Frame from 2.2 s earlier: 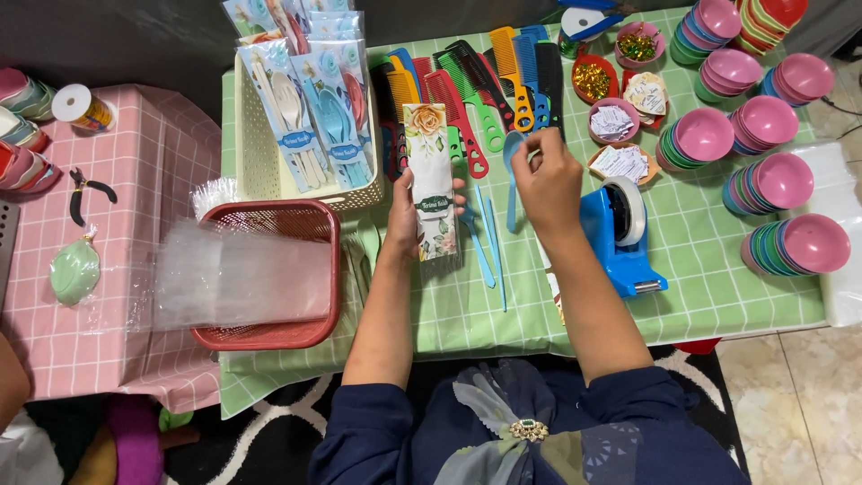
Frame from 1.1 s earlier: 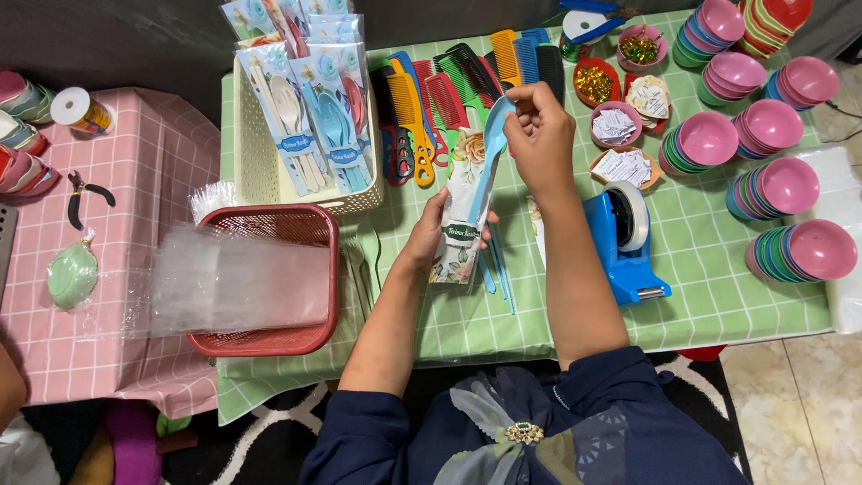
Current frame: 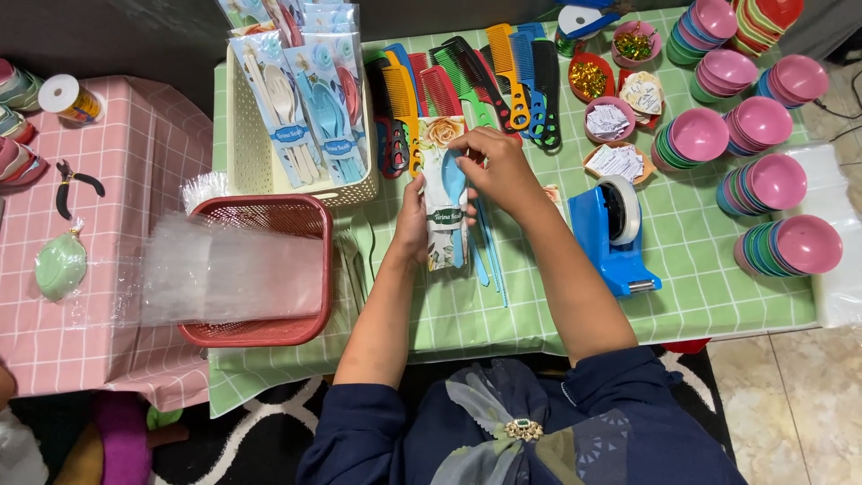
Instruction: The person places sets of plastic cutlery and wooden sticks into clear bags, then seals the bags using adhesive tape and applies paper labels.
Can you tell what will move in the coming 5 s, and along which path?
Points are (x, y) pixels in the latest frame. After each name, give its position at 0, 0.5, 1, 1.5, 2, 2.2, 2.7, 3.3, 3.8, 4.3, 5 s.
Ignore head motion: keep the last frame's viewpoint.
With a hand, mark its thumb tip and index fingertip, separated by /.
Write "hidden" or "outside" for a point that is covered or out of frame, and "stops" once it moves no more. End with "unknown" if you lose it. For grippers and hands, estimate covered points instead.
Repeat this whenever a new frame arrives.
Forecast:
floral card in clear bag: (444, 193) (414, 171) (424, 176) (435, 188) (469, 205) (472, 210) (466, 204) (459, 198) (445, 191) (436, 186) (439, 186)
blue plastic spoon: (455, 199) (426, 177) (434, 184) (443, 192) (467, 210) (470, 213) (465, 211) (456, 205) (444, 201) stops
blue plastic fork: (478, 256) (478, 256) (476, 242) (533, 124) (514, 160) (503, 176) (483, 205) (470, 211) (457, 205) (453, 200) (451, 200)
pair of blue chopsticks: (493, 251) (493, 251) (493, 251) (493, 251) (493, 251) (493, 251) (493, 251) (493, 251) (493, 251) (498, 246) (511, 165)
left hand: (422, 171)/(468, 185) (390, 151)/(434, 155) (401, 157)/(444, 164) (418, 165)/(454, 181) (462, 175)/(486, 195) (466, 176)/(492, 199) (459, 172)/(490, 197) (451, 168)/(481, 186) (428, 163)/(466, 180) (416, 161)/(457, 175) (421, 162)/(460, 175)
right hand: (462, 158)/(450, 145) (462, 185)/(461, 178) (460, 197)/(458, 188) (576, 109)/(581, 98) (540, 111)/(539, 100) (523, 121)/(520, 112) (487, 146)/(481, 136) (471, 161)/(466, 151) (481, 172)/(484, 177) (469, 213)/(488, 215) (509, 136)/(510, 114)

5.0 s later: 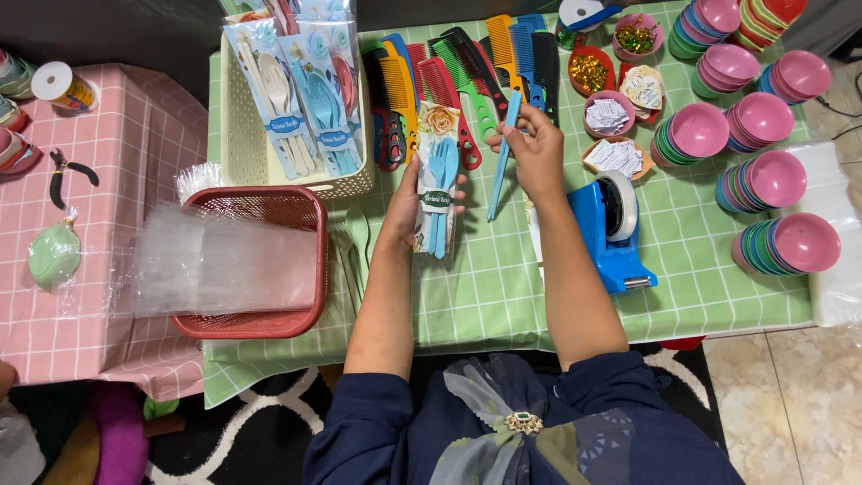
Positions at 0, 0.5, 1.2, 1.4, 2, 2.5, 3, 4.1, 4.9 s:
floral card in clear bag: (436, 179) (443, 189) (473, 204) (473, 204) (468, 202) (470, 201) (460, 221) (481, 178) (480, 176)
blue plastic spoon: (440, 189) (447, 195) (475, 212) (476, 211) (472, 207) (471, 208) (465, 232) (484, 182) (457, 162)
blue plastic fork: (442, 191) (447, 197) (472, 216) (473, 215) (471, 211) (470, 212) (465, 236) (482, 185) (457, 165)
pair of blue chopsticks: (504, 155) (564, 120) (507, 138) (493, 153) (463, 179) (456, 192) (451, 228) (471, 176) (443, 169)
left hand: (418, 154)/(458, 168) (430, 162)/(464, 171) (467, 174)/(497, 194) (466, 174)/(498, 194) (461, 167)/(494, 192) (485, 209)/(492, 191) (478, 196)/(483, 180) (476, 186)/(481, 174) (470, 193)/(460, 146)
right hand: (507, 129)/(509, 106) (584, 103)/(635, 81) (519, 115)/(550, 74) (507, 122)/(525, 87) (478, 147)/(492, 114) (472, 151)/(477, 124) (473, 145)/(467, 147) (514, 108)/(538, 75) (491, 140)/(484, 136)

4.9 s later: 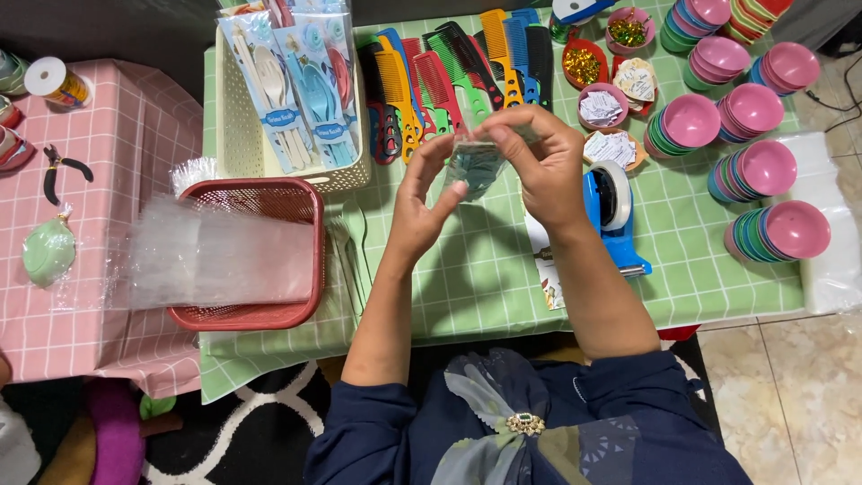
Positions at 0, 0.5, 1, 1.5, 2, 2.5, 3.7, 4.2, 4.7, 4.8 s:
floral card in clear bag: (475, 164) (425, 131) (439, 125) (431, 141) (427, 158) (430, 165) (468, 174) (481, 159) (478, 140) (471, 134)
blue plastic spoon: (452, 154) (435, 142) (448, 132) (440, 151) (437, 167) (441, 173) (476, 182) (485, 168) (484, 157) hidden
blue plastic fork: (452, 157) (437, 145) (450, 136) (442, 155) (438, 171) (442, 177) (476, 186) (484, 172) (483, 160) hidden
pair of blue chopsticks: (434, 154) (416, 147) (431, 136) (424, 156) (420, 174) (424, 180) (459, 185) (468, 169) (465, 152) hidden
left hand: (466, 182)/(455, 136) (426, 136)/(417, 119) (450, 168)/(435, 140) (411, 147)/(414, 135) (406, 144)/(411, 139) (416, 145)/(419, 142) (448, 151)/(454, 164) (455, 150)/(455, 151) (455, 100)/(460, 96) (450, 94)/(452, 91)
right hand: (485, 127)/(478, 124) (451, 205)/(464, 157) (458, 198)/(463, 167) (462, 209)/(461, 198) (461, 220)/(455, 211) (467, 222)/(463, 216) (490, 164)/(486, 165) (525, 126)/(523, 106) (507, 77)/(499, 78) (506, 78)/(502, 69)

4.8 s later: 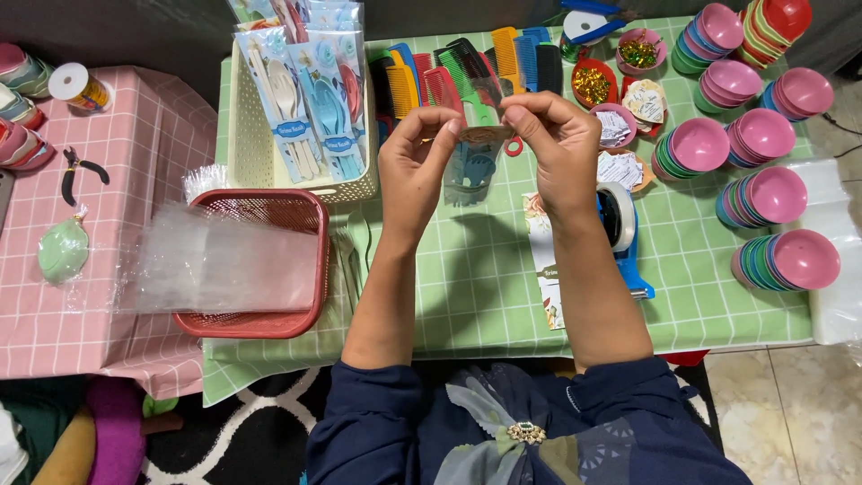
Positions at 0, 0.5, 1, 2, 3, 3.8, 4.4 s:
floral card in clear bag: (474, 162) (470, 177) (474, 182) (478, 226) (463, 174) (472, 181) (473, 176)
left hand: (454, 123)/(456, 120) (441, 149)/(459, 124) (459, 161)/(464, 153) (438, 210)/(496, 236) (465, 241)/(457, 188) (471, 244)/(466, 195) (473, 242)/(467, 193)
right hand: (510, 108)/(507, 99) (493, 136)/(496, 119) (503, 153)/(499, 148) (504, 218)/(502, 219) (649, 255)/(648, 250) (643, 296)/(646, 296) (641, 309)/(642, 310)

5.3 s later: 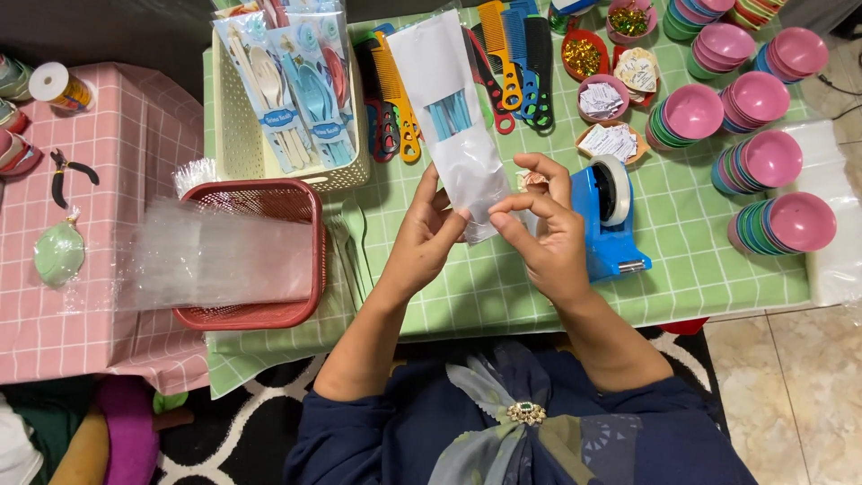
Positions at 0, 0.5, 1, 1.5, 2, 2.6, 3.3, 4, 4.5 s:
floral card in clear bag: (451, 128) (446, 131) (462, 142) (485, 180) (514, 197) (509, 170) (251, 89) (266, 103) (268, 112)
blue plastic spoon: hidden hidden hidden hidden (510, 213) (383, 157) (260, 103) (273, 116) (276, 124)
blue plastic fork: hidden hidden hidden hidden (507, 215) (382, 159) (262, 106) (275, 119) (276, 127)
pair of blue chopsticks: hidden hidden hidden hidden (500, 198) (369, 150) (245, 105) (260, 117) (260, 122)
floral paper card: (536, 202) (536, 202) (536, 202) (536, 202) (536, 202) (536, 202) (536, 202) (536, 202) (549, 222)
left hand: (466, 212)/(451, 151) (460, 217)/(445, 157) (468, 224)/(456, 165) (477, 221)/(481, 182) (489, 223)/(476, 180) (499, 160)/(502, 146) (209, 53)/(210, 47) (219, 78)/(211, 65) (382, 60)/(358, 36)
right hand: (494, 216)/(496, 212) (479, 208)/(485, 205) (479, 205)/(516, 165) (525, 240)/(519, 237) (568, 170)/(566, 171) (586, 212)/(596, 182) (525, 295)/(519, 269) (527, 264)/(535, 238) (538, 256)/(540, 236)

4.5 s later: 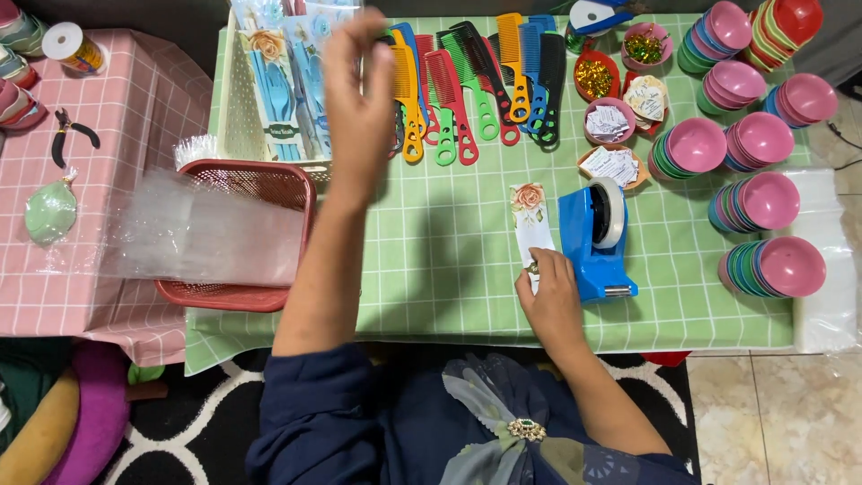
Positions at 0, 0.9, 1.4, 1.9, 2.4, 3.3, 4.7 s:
floral paper card: (535, 242) (462, 174) (455, 178) (444, 161) (451, 170) (478, 176) (526, 142)
left hand: (389, 61)/(368, 35) (456, 187)/(460, 189) (448, 184)/(449, 188) (448, 188)/(444, 186) (452, 195)/(447, 193) (228, 266)/(219, 243) (367, 197)/(368, 174)
right hand: (526, 273)/(531, 254) (468, 182)/(471, 193) (459, 183)/(467, 198) (454, 200)/(461, 204) (462, 206)/(470, 215) (489, 174)/(494, 187) (539, 153)/(541, 167)

